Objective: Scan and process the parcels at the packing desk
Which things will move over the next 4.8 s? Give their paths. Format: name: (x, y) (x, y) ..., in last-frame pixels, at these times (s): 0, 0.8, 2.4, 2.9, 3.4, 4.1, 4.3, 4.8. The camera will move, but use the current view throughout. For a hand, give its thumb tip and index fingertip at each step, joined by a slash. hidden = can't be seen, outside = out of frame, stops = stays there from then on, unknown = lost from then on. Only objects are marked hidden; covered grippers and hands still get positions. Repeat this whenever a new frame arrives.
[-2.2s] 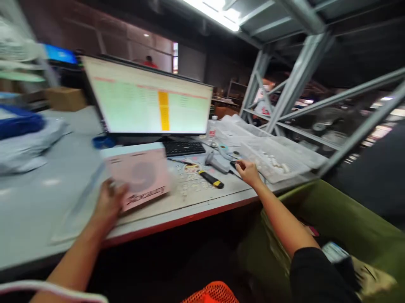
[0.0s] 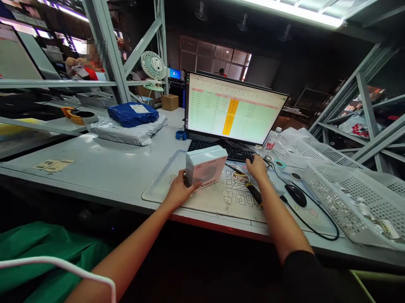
grey barcode scanner: hidden (267, 181) (267, 181) (267, 181) (265, 177) (271, 170) (258, 170) (263, 174)
flat black mailer bag: hidden hidden hidden hidden hidden (211, 190) (211, 189) (194, 183)

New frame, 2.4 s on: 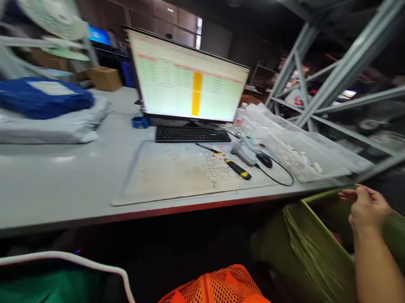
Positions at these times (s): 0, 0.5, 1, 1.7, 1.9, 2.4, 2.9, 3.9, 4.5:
grey barcode scanner: (244, 152) (244, 152) (239, 151) (255, 138) (246, 140) (238, 148) (243, 150) stops
flat black mailer bag: hidden hidden hidden (194, 174) (193, 174) (172, 173) (175, 173) (175, 174) (189, 182)
black and yellow utility knife: (237, 168) (237, 168) (237, 168) (237, 168) (237, 168) (237, 168) (238, 169) (239, 170) (241, 159)
right hand: (357, 183)/(352, 182) (243, 147)/(244, 143) (236, 156)/(241, 149) (245, 148)/(252, 149) (235, 149)/(244, 149) (235, 154)/(240, 148) (210, 141)/(215, 134) (221, 151)/(220, 144) (241, 164)/(237, 158)

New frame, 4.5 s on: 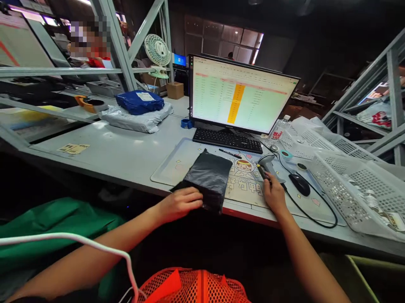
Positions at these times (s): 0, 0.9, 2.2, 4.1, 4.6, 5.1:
grey barcode scanner: (268, 164) (268, 164) (268, 164) (268, 164) (270, 164) (261, 157)
flat black mailer bag: (206, 179) (197, 179) (169, 190) hidden hidden hidden
black and yellow utility knife: (264, 173) (256, 174) (262, 185) stops
pale blue box in clear wrap: hidden hidden (196, 182) (205, 172) stops
left hand: (193, 198)/(200, 204) (170, 194)/(175, 196) (187, 212)/(190, 216) (190, 159)/(188, 156) (188, 151)/(194, 160) (186, 153)/(194, 160)
right hand: (265, 179)/(263, 172) (255, 171)/(259, 175) (183, 161)/(194, 169) outside (270, 166)/(274, 158) (259, 168)/(263, 168)

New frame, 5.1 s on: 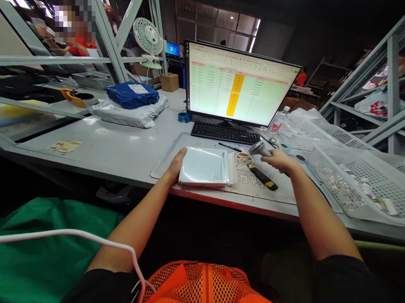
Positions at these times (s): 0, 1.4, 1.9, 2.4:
grey barcode scanner: (261, 150) (267, 159) stops
right hand: (260, 160)/(264, 160) (237, 143)/(241, 137) (250, 142)/(253, 137) (294, 175)/(297, 169)

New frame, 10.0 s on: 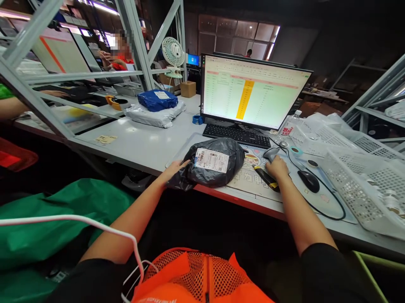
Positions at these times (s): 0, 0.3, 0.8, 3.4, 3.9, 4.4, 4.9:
grey barcode scanner: (271, 155) (272, 154) (271, 153) (279, 161) stops
black and yellow utility knife: (266, 178) (266, 178) (266, 178) (266, 178) (262, 174) (271, 162) (255, 144)
bulky black plastic parcel: (215, 159) (219, 161) (214, 163) (207, 154) (211, 151) (221, 135) (214, 146)
right hand: (268, 163)/(275, 159) (268, 161)/(276, 158) (268, 158)/(275, 157) (250, 147)/(251, 141) (262, 177)/(263, 171) (266, 164)/(264, 155) (254, 149)/(251, 141)

